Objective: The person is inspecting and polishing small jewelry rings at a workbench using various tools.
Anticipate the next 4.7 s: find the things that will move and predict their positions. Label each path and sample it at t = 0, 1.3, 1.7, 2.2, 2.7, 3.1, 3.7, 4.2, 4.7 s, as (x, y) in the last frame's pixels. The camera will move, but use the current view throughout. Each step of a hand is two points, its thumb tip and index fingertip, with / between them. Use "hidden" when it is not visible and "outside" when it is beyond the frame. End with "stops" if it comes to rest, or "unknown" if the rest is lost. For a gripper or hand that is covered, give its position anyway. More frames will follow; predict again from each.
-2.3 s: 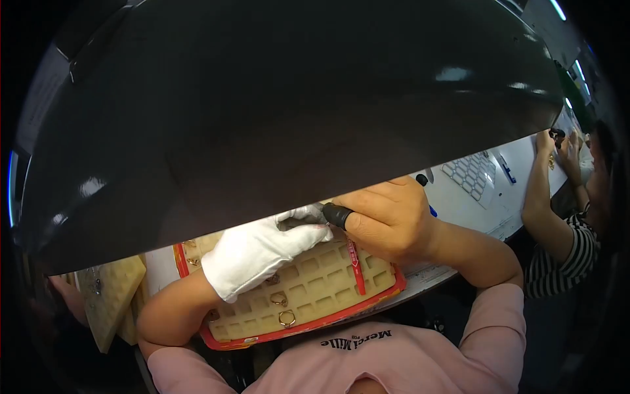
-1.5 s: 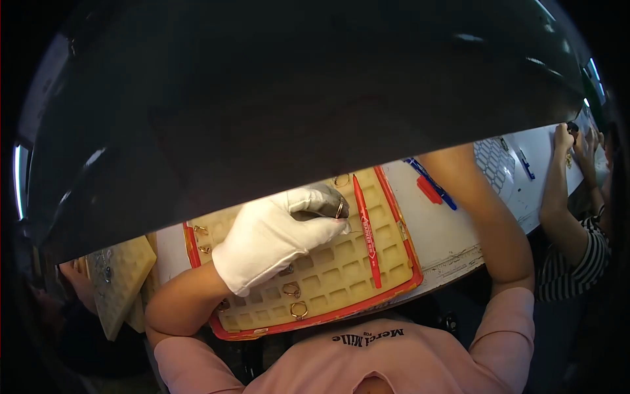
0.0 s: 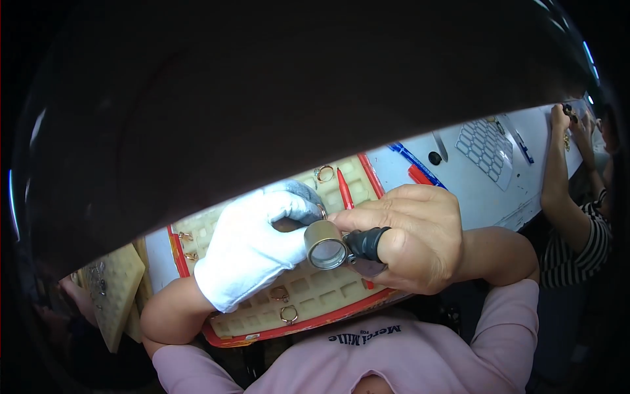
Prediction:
red marker pen: (349, 205) (349, 205) (354, 241) (416, 207) (414, 213) (413, 215) (413, 217) (418, 202) (382, 211)
jeweler's loupe: (335, 248) hidden hidden hidden hidden hidden hidden hidden (408, 122)
gold ring with stone setting: (323, 212) (319, 202) (317, 201) (314, 200) (318, 204) (318, 205) (319, 207) (317, 201) (319, 198)
left hand: (323, 249)/(313, 224) (321, 218)/(307, 208) (313, 219)/(301, 209) (312, 218)/(306, 207) (315, 212)/(310, 203) (318, 215)/(313, 208) (319, 218)/(311, 209) (317, 218)/(313, 207) (315, 210)/(318, 198)
right hand: (357, 249)/(368, 240) (400, 102)/(413, 93) (366, 222)/(362, 217) (361, 203)/(361, 186) (354, 215)/(362, 197) (353, 216)/(358, 199) (353, 218)/(358, 201) (359, 196)/(357, 182) (342, 202)/(353, 192)

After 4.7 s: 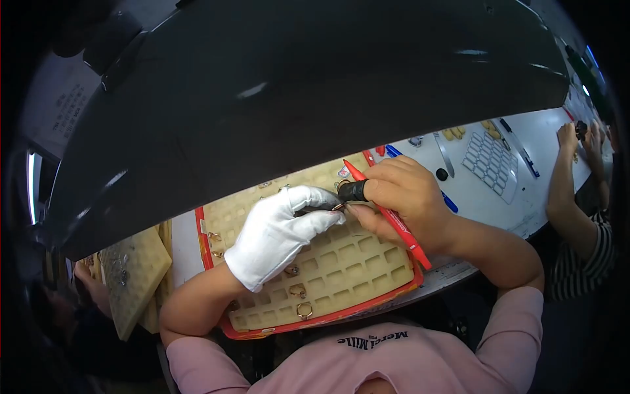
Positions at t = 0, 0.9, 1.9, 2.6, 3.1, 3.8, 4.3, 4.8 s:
red marker pen: (390, 214) (396, 214) (402, 219) (404, 216) (404, 201) (408, 187) stops
gold ring with stone setting: (339, 206) (339, 204) (345, 202) (352, 201) (367, 187) (365, 172) (367, 174) (366, 180)
left hand: (334, 216)/(337, 206) (336, 213)/(332, 196) (325, 212)/(333, 203) (326, 214)/(332, 204) (345, 203)/(339, 200) (344, 193)/(343, 190) stops
right hand: (358, 210)/(368, 201) (360, 210)/(366, 200) (368, 207)/(376, 199) (367, 205)/(377, 198) (384, 192)/(375, 168) (386, 167)/(379, 154) (385, 169)/(380, 161) unknown

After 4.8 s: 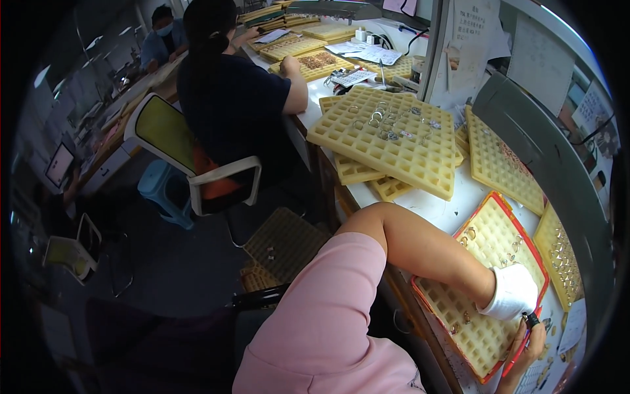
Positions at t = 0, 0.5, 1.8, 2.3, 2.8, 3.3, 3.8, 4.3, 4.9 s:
red marker pen: (522, 342) (521, 343) (511, 348) (512, 348) (511, 349) (515, 349) (512, 350) (514, 351) (513, 365)

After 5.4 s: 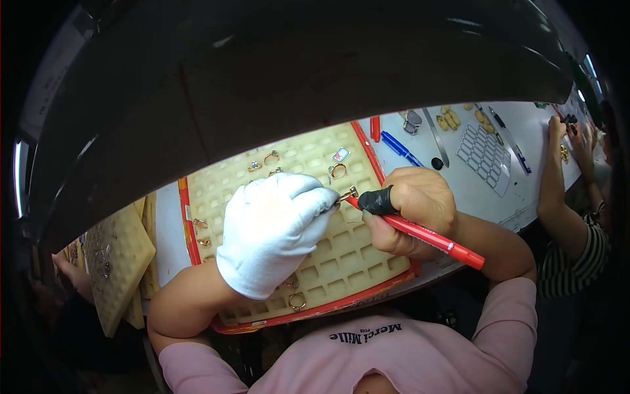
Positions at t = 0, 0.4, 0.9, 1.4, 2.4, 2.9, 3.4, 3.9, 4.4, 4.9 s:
red marker pen: (416, 230) (426, 223) (393, 200) (390, 201) (395, 193) (383, 204) (388, 199) (400, 182) (395, 198) (403, 189)
gold ring with stone setting: (348, 194) (345, 189) (346, 192) (346, 193) (338, 184) (338, 193) (336, 191) (334, 190) (338, 194) (341, 196)
left hand: (323, 209)/(328, 198) (322, 203)/(325, 197) (324, 203)/(325, 190) (325, 204)/(327, 195) (331, 202)/(332, 195) (340, 205)/(354, 190) (339, 206)/(354, 189) (336, 199)/(349, 189) (337, 193)/(343, 201) (339, 205)/(340, 202)
right hand: (375, 210)/(381, 208) (385, 200)/(385, 194) (361, 198)/(359, 181) (356, 201)/(363, 188) (355, 198)/(355, 185) (356, 210)/(371, 194) (354, 208)/(370, 183) (361, 182)/(351, 172) (352, 203)/(352, 205) (354, 196)/(356, 208)

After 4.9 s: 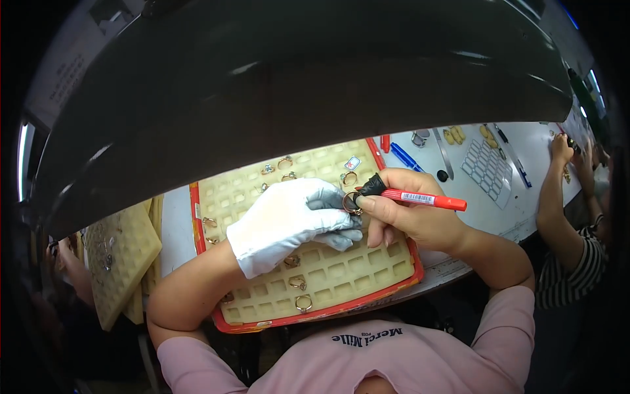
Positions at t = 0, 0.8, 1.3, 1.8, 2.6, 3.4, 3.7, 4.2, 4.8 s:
red marker pen: (411, 198) (413, 197) (410, 197) (405, 204) (397, 222) (409, 203) (410, 201) (399, 211) (428, 228)
gold ring with stone setting: (352, 203) (353, 203) (353, 199) (353, 204) (354, 207) (355, 207) (353, 203) (347, 189) (347, 193)
left hand: (351, 211)/(350, 209) (349, 204)/(348, 200) (356, 215)/(344, 199) (353, 220)/(347, 203) (356, 222)/(346, 207) (351, 224)/(348, 204) (352, 218)/(343, 198) (342, 205)/(336, 194) (336, 204)/(333, 200)
right hand: (365, 203)/(366, 214) (365, 206)/(370, 218) (362, 202)/(365, 217) (360, 204)/(360, 219) (361, 210)/(370, 212) (362, 206)/(362, 221) (362, 204)/(365, 219) (367, 197)/(376, 200) (385, 215)/(396, 206)

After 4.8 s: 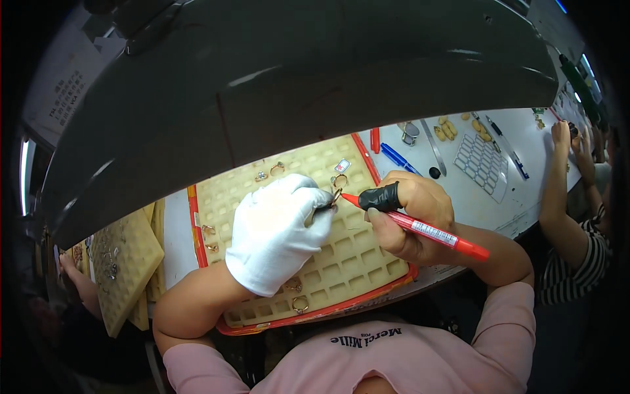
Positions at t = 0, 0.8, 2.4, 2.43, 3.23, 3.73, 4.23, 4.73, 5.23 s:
red marker pen: (416, 226) (412, 224) (409, 184) (408, 185) (393, 190) (396, 194) (405, 201) (401, 208) (410, 174)
gold ring with stone setting: (336, 196) (335, 197) hidden hidden (253, 148) hidden hidden hidden hidden
gold ring with clear gemstone: hidden hidden hidden hidden hidden (343, 181) (345, 184) (363, 200) hidden
left hand: (326, 207)/(323, 204) (327, 211)/(323, 207) (252, 157)/(251, 153) (250, 156)/(250, 152) (204, 219)/(206, 216) (320, 222)/(335, 201) (342, 212)/(334, 186) (354, 206)/(349, 203) (359, 191)/(354, 182)
right hand: (373, 216)/(382, 206) (368, 215)/(371, 203) (373, 169)/(386, 166) (373, 170)/(386, 166) (371, 179)/(369, 171) (356, 194)/(352, 208) (362, 192)/(366, 195) (377, 200)/(379, 193) (380, 170)/(379, 170)

